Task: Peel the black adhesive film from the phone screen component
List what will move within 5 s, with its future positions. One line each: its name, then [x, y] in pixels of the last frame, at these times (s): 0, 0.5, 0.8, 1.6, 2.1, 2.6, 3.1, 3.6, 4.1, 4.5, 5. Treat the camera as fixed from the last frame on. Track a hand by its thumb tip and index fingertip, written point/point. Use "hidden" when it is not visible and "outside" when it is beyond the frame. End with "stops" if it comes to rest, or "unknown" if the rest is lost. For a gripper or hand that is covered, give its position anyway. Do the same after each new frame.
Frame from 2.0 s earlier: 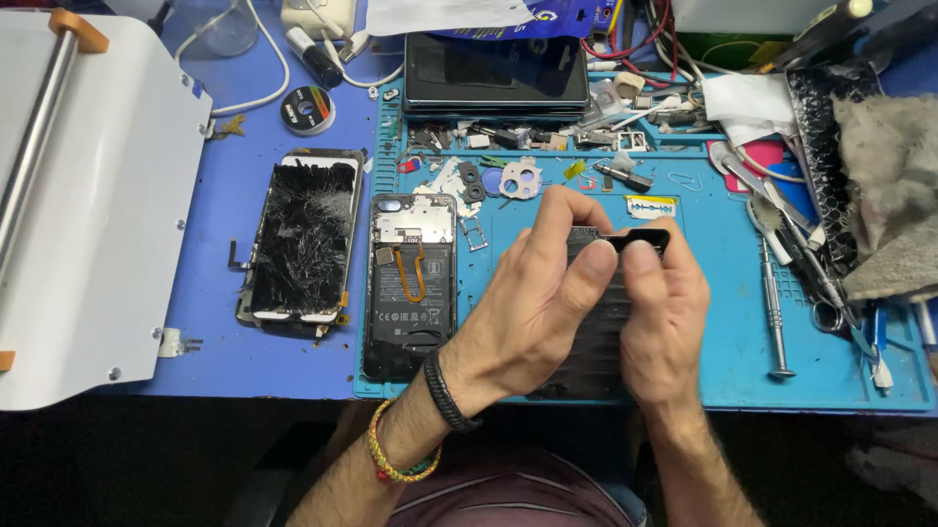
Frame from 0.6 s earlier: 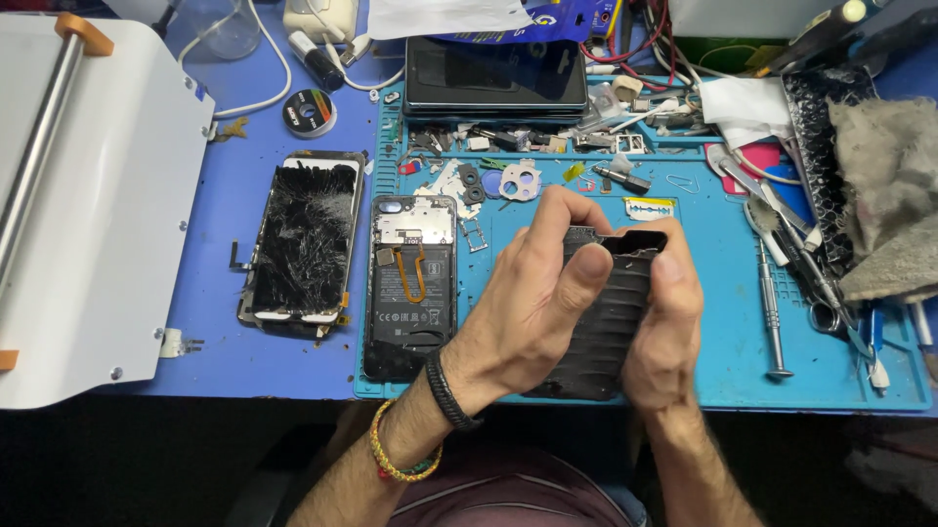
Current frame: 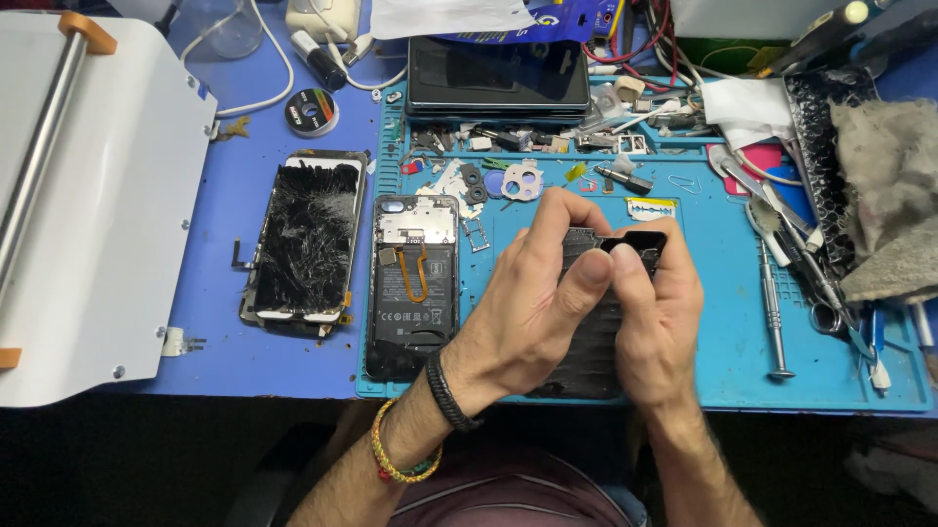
left hand: [597, 264]/[604, 234] [591, 260]/[604, 237] [577, 245]/[596, 245] [586, 246]/[594, 238] [586, 245]/[595, 239] [583, 240]/[593, 245] [586, 243]/[596, 246] [592, 248]/[596, 240] [596, 246]/[597, 241] [582, 238]/[592, 242] [611, 249]/[590, 245]
right hand: [624, 248]/[615, 253] [627, 242]/[616, 263] [664, 265]/[611, 258] [639, 249]/[618, 269] [643, 250]/[625, 274] stops

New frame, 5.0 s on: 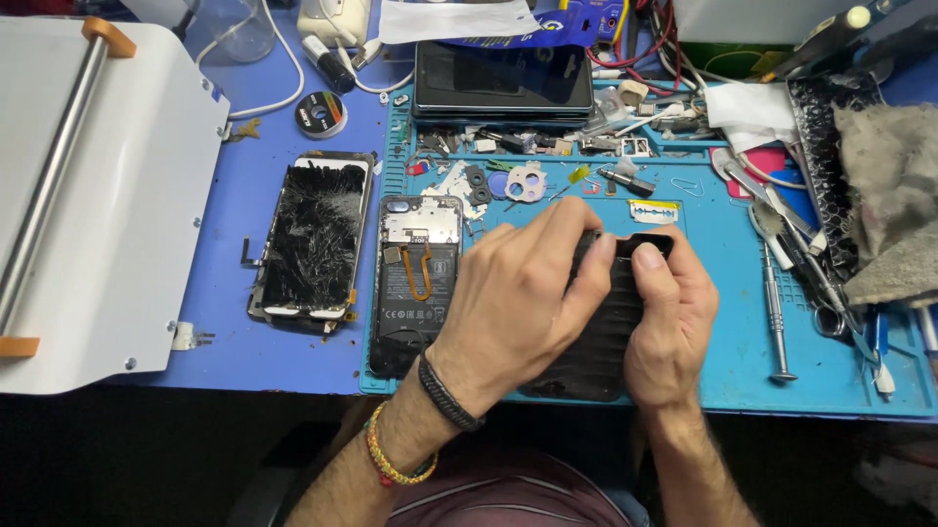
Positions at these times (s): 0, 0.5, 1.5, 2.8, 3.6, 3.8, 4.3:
left hand: [609, 246]/[590, 242] [587, 237]/[582, 237] [586, 229]/[581, 244] [595, 234]/[584, 246] [575, 257]/[592, 239] [610, 252]/[575, 245] [603, 253]/[580, 251]
right hand: [647, 251]/[628, 273] [644, 250]/[614, 257] [637, 251]/[604, 254] [645, 252]/[609, 249] [649, 253]/[612, 251] stops

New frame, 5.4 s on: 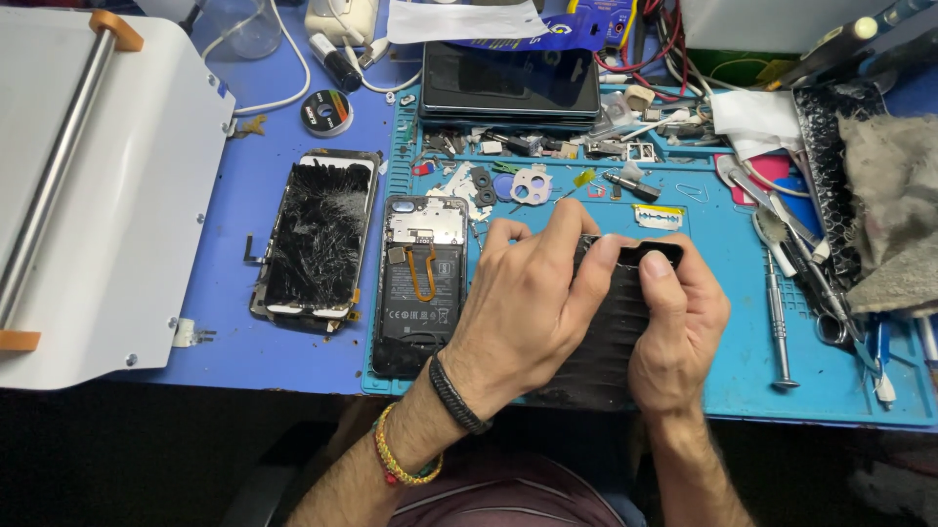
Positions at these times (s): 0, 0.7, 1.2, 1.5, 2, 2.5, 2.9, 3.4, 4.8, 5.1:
phone screen component with black adhesive film: [608, 322] [606, 323] [605, 324] [606, 323] [612, 325] [623, 324] [618, 322] [622, 323] stops
left hand: [614, 248]/[592, 256] [590, 251]/[596, 251] [590, 240]/[580, 255] [584, 242]/[582, 259] [596, 249]/[583, 252] [567, 234]/[582, 265] [604, 244]/[592, 250] [625, 242]/[596, 243] [614, 240]/[602, 251] [583, 236]/[582, 265]
right hand: [657, 260]/[623, 264] [652, 259]/[615, 251] [653, 260]/[615, 252] [653, 260]/[614, 249] [663, 268]/[631, 263] [658, 262]/[649, 264] [646, 259]/[635, 261] [647, 259]/[635, 254] [652, 260]/[643, 255] [660, 261]/[646, 257]

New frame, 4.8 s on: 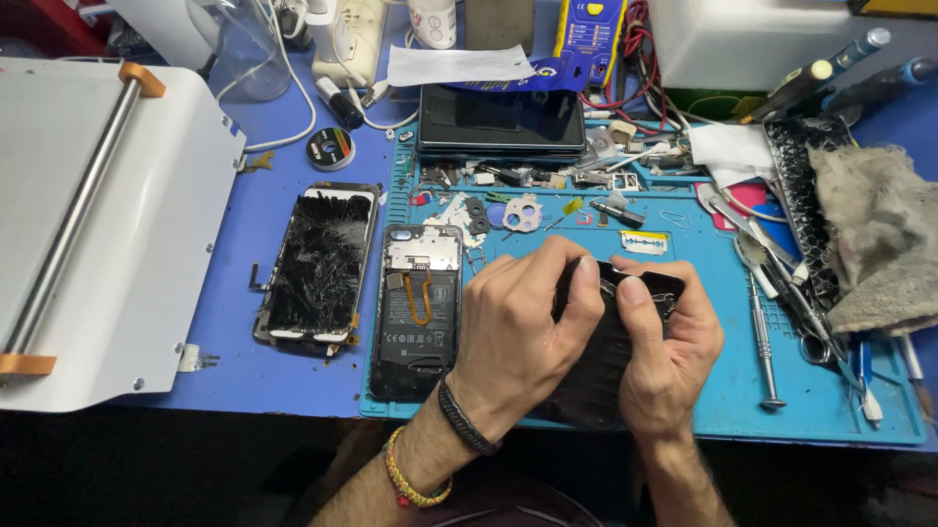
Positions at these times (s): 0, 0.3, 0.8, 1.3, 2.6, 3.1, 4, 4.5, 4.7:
left hand: [591, 265]/[582, 275] [563, 262]/[565, 288] [573, 262]/[566, 281] [600, 261]/[566, 292] [551, 266]/[591, 269] [575, 267]/[576, 285] [573, 265]/[589, 269] [574, 267]/[583, 283] [558, 272]/[582, 296]
right hand: [632, 283]/[625, 278] [639, 284]/[627, 280] [631, 286]/[626, 279] [636, 285]/[631, 281] [644, 286]/[638, 284] [640, 288]/[633, 286] [643, 287]/[638, 283] [644, 285]/[640, 279] [652, 285]/[649, 279]

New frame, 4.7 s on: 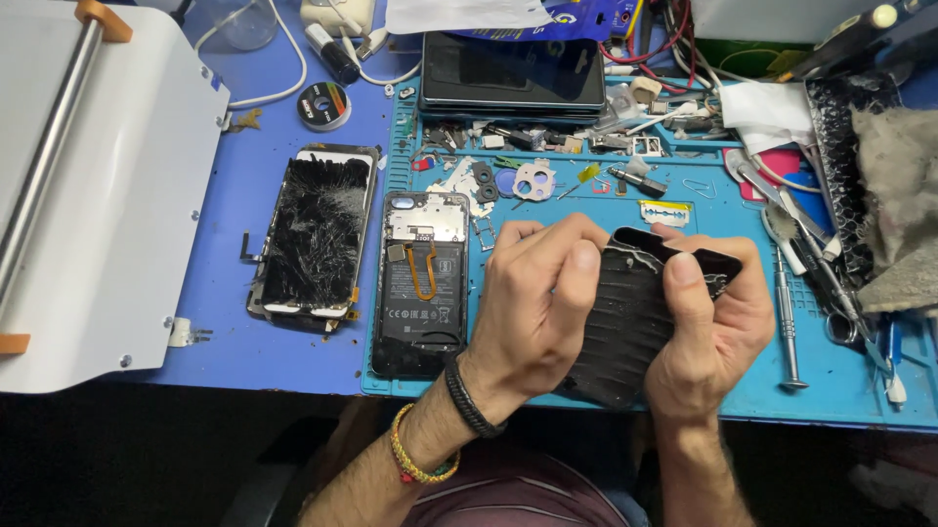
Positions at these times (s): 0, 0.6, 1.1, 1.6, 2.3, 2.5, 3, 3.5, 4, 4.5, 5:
left hand: [587, 249]/[607, 275] [594, 244]/[606, 266] [606, 247]/[611, 263] [623, 253]/[614, 268] [623, 262]/[622, 260] [626, 267]/[627, 260] [623, 269]/[625, 258] [618, 273]/[632, 254] [650, 264]/[631, 254] [633, 267]/[631, 254] [617, 275]/[617, 257]
right hand: [685, 263]/[679, 256] [673, 264]/[664, 261] [678, 265]/[668, 256] [673, 264]/[663, 261] [671, 265]/[663, 262] [674, 267]/[663, 260] [677, 268]/[666, 264] [668, 256]/[663, 265] [668, 298]/[669, 266] [658, 272]/[664, 261] [656, 254]/[656, 256]

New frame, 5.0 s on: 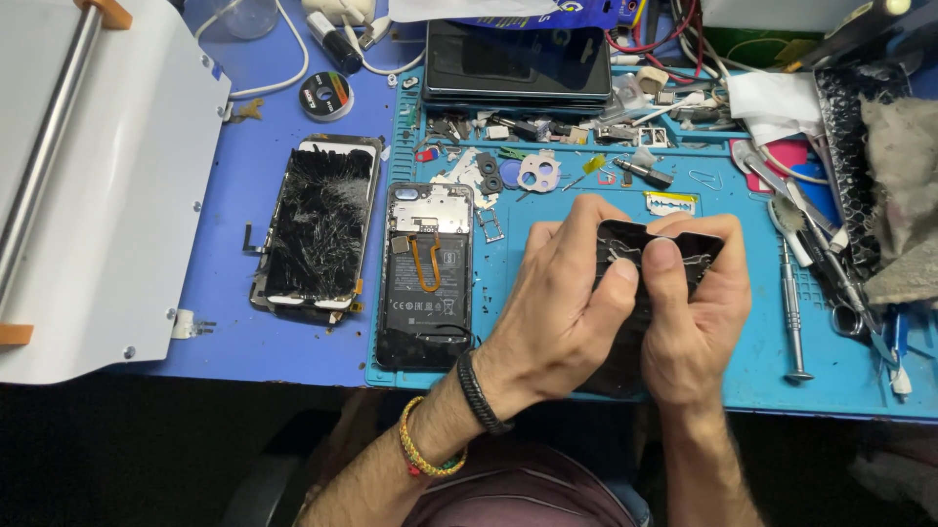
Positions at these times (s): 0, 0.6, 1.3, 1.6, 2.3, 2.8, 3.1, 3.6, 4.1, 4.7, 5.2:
phone screen component with black adhesive film: [638, 309] [597, 294] [613, 295] [607, 292] [606, 291] [610, 290] [607, 289] [614, 287] stops
left hand: [626, 264]/[625, 247] [600, 241]/[587, 224] [603, 237]/[600, 230] [608, 224]/[593, 220] [587, 222]/[595, 230] [592, 240]/[602, 227] [607, 228]/[600, 221] [593, 233]/[589, 197] [604, 234]/[601, 223] [598, 238]/[604, 225] [592, 235]/[607, 212]
right hand: [664, 244]/[664, 246] [638, 222]/[632, 229] [657, 223]/[640, 224] [637, 240]/[635, 222] [614, 238]/[637, 221] [619, 223]/[641, 223] [648, 255]/[645, 224] [657, 220]/[651, 221] [661, 227]/[651, 223] stops

